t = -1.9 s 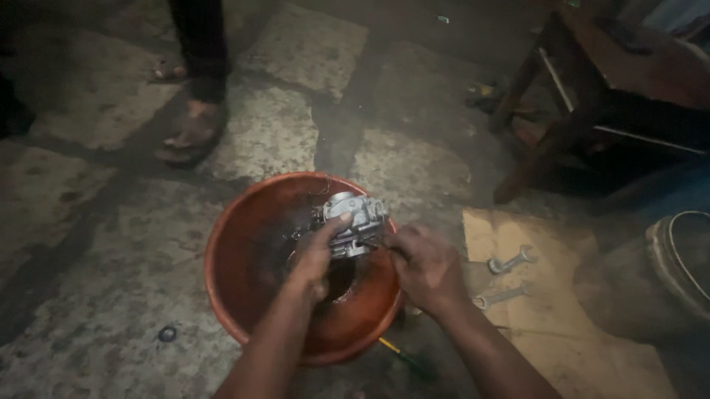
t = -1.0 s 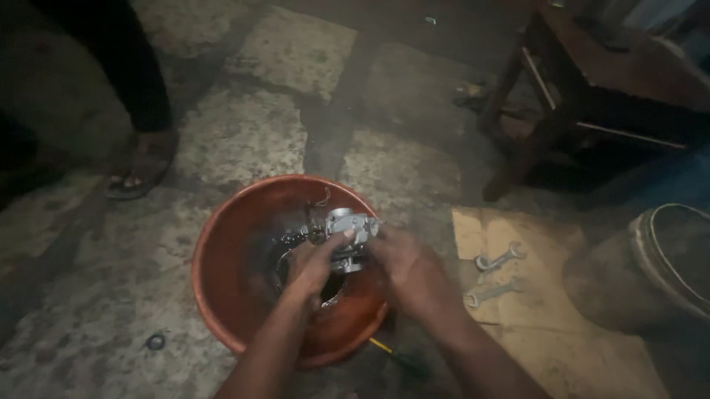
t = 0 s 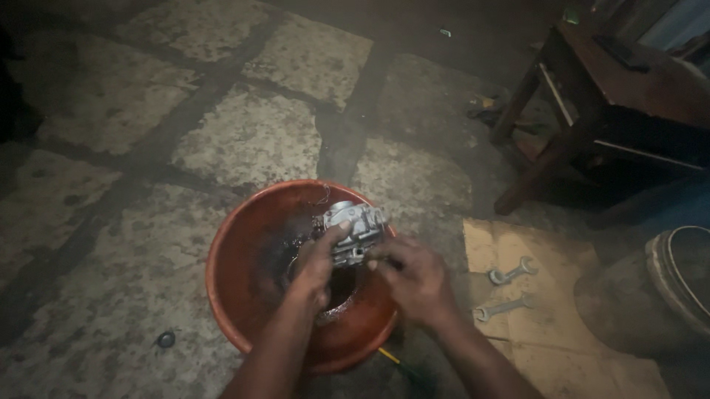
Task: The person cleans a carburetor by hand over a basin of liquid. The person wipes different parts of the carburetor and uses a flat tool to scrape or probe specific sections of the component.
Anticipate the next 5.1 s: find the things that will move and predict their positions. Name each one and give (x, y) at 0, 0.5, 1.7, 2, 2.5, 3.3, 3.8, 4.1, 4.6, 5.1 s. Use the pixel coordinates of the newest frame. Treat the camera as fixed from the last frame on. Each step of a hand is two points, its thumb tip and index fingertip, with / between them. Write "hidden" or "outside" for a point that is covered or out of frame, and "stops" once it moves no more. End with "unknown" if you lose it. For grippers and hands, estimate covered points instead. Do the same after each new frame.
silver metal carburetor: (354, 232) (359, 235) (342, 227) (334, 227) (339, 231) (327, 236) (322, 232) (320, 233) (323, 232) (333, 234)
flat metal scraper blade: (375, 256) (381, 252) (385, 243) (383, 241) (383, 252) (374, 253) (375, 250) (372, 253) (364, 254) (354, 263)
left hand: (347, 226)/(358, 232) (350, 227)/(358, 244) (330, 221)/(340, 221) (315, 218)/(334, 220) (318, 219)/(336, 220) (295, 231)/(332, 225) (292, 226)/(325, 219) (288, 233)/(324, 223) (291, 229)/(326, 221) (306, 231)/(335, 224)
right hand: (376, 268)/(371, 258) (395, 252)/(384, 249) (407, 263)/(390, 239) (407, 260)/(391, 239) (398, 265)/(386, 243) (386, 268)/(379, 251) (391, 266)/(382, 246) (387, 265)/(377, 248) (376, 268)/(365, 245) (368, 276)/(364, 252)

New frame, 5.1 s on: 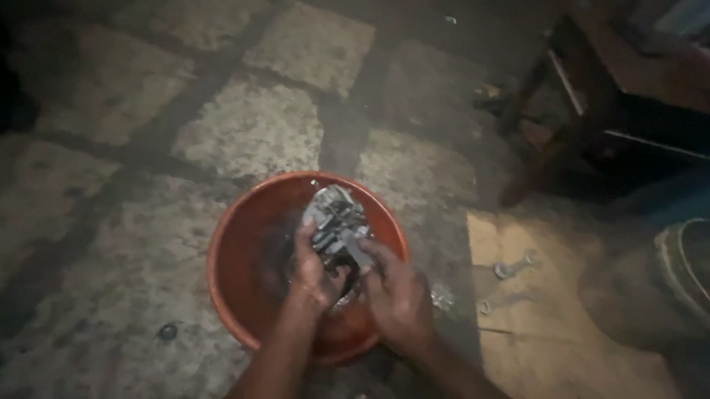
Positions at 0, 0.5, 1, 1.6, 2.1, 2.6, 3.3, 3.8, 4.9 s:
silver metal carburetor: (337, 223) (338, 220) (340, 222) (374, 237) (384, 229) (366, 226) (343, 228) (348, 242) (341, 227)
flat metal scraper blade: (358, 252) (362, 251) (359, 250) (406, 262) (418, 230) (411, 243) (387, 234) (385, 255) (379, 247)
left hand: (310, 219)/(339, 212) (314, 218)/(340, 213) (317, 219)/(343, 214) (348, 228)/(370, 223) (365, 226)/(376, 214) (333, 214)/(362, 214) (297, 212)/(338, 213) (311, 216)/(341, 218) (298, 214)/(333, 211)
right hand: (373, 265)/(369, 240) (379, 264)/(371, 238) (376, 270)/(366, 241) (408, 257)/(391, 254) (424, 246)/(430, 240) (402, 243)/(402, 234) (403, 245)/(393, 227) (397, 262)/(378, 256) (402, 260)/(389, 241)

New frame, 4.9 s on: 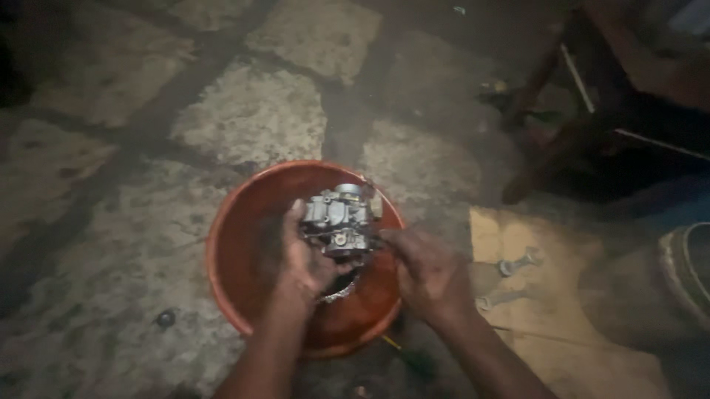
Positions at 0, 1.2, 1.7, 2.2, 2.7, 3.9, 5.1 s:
silver metal carburetor: (339, 219) (353, 226) (354, 229) (325, 211) (357, 227) (344, 223) (362, 239)
flat metal scraper blade: (378, 242) (387, 245) (378, 250) (419, 234) hidden (376, 246) hidden
left hand: (295, 206)/(332, 203) (317, 210)/(348, 210) (315, 210)/(347, 211) (275, 205)/(310, 195) (319, 208)/(347, 209) (309, 207)/(338, 211) (329, 213)/(353, 218)
right hand: (402, 256)/(389, 236) (397, 250)/(387, 240) (390, 267)/(382, 258) (412, 238)/(410, 225) (391, 257)/(378, 246) (397, 264)/(380, 246) (394, 262)/(377, 244)

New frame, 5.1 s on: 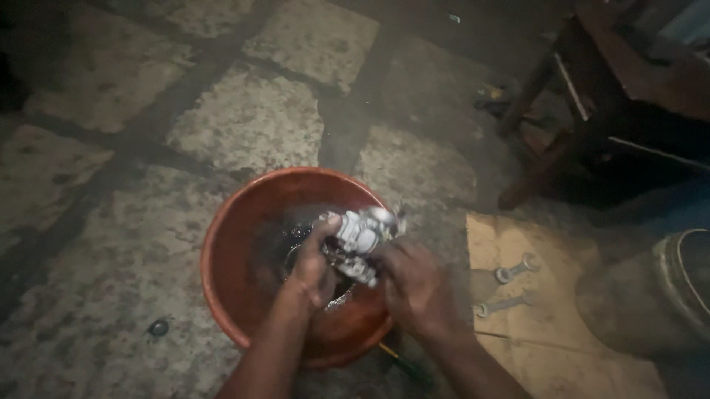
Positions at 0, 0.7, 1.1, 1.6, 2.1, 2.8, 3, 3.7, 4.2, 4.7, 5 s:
silver metal carburetor: (359, 243) (351, 245) (332, 221) (329, 227) (339, 234) (329, 218) (334, 216) (335, 221) (337, 221) (345, 234) (344, 239)
flat metal scraper blade: hidden hidden (376, 237) (368, 248) (368, 258) (373, 235) (371, 242) (382, 235) (372, 240) (378, 256) (377, 263)
left hand: (327, 216)/(350, 222) (325, 214)/(347, 216) (285, 211)/(323, 207) (283, 215)/(326, 208) (295, 212)/(331, 209) (300, 226)/(326, 210) (314, 225)/(328, 213) (292, 221)/(325, 208) (309, 220)/(332, 215) (323, 224)/(336, 216) (319, 230)/(330, 221)
right hand: (392, 266)/(375, 248) (374, 268)/(370, 259) (393, 248)/(389, 228) (381, 255)/(374, 244) (378, 270)/(368, 257) (386, 250)/(382, 220) (375, 255)/(373, 229) (399, 239)/(391, 230) (392, 247)/(375, 237) (390, 264)/(381, 249) (386, 259)/(380, 250)

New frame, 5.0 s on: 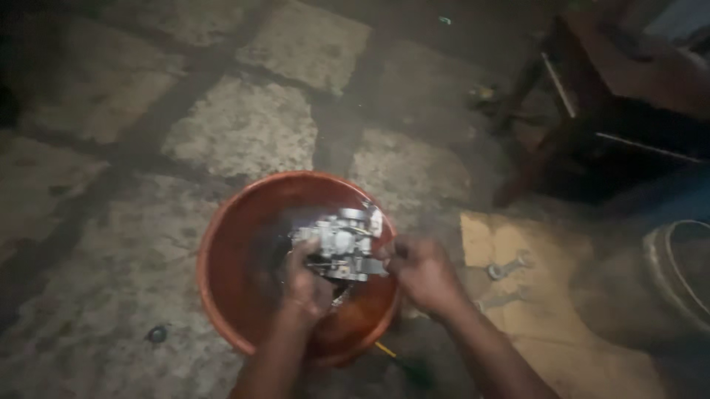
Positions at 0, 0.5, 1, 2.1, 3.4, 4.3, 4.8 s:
silver metal carburetor: (344, 243) (328, 224) (333, 229) (341, 231) (353, 235) (341, 235) (331, 233)
flat metal scraper blade: (377, 266) (388, 231) (391, 240) (392, 245) (423, 227) (389, 249) (414, 239)
left hand: (320, 235)/(330, 225) (293, 223)/(318, 206) (301, 227)/(322, 213) (306, 231)/(329, 217) (315, 240)/(337, 225) (297, 232)/(332, 221) (287, 230)/(322, 216)
right hand: (386, 261)/(380, 253) (406, 241)/(397, 228) (396, 233)/(394, 237) (381, 241)/(380, 231) (415, 229)/(418, 233) (397, 240)/(390, 229) (416, 232)/(416, 224)

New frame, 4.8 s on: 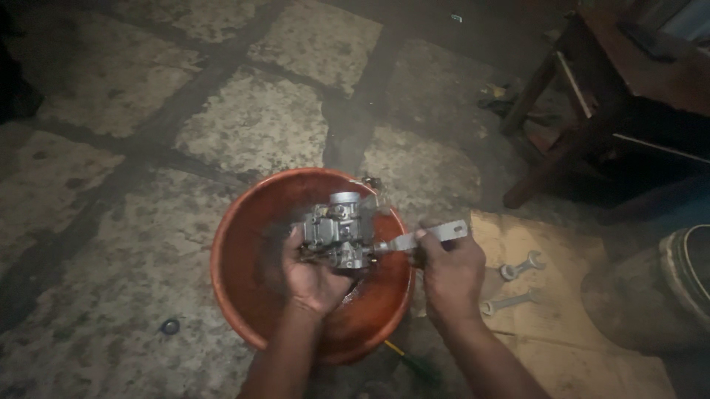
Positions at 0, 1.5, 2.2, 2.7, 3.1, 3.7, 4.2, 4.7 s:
silver metal carburetor: (338, 231) (335, 220) (311, 201) (330, 219) (326, 217) (334, 222) (338, 227) (331, 239)
flat metal scraper blade: (424, 236) (541, 185) (405, 328) (429, 373) (411, 397) stops
left hand: (295, 227)/(329, 213) (291, 223)/(325, 203) (250, 212)/(291, 183) (278, 214)/(314, 198) (280, 216)/(316, 199) (290, 223)/(326, 209) (294, 225)/(329, 219) (305, 229)/(333, 226)
right hand: (424, 230)/(424, 222) (557, 169)/(548, 165) (404, 316)/(407, 319) (427, 348)/(433, 334) (478, 269)/(509, 238) (487, 247)/(499, 229) (406, 235)/(381, 200) (380, 265)/(352, 248)

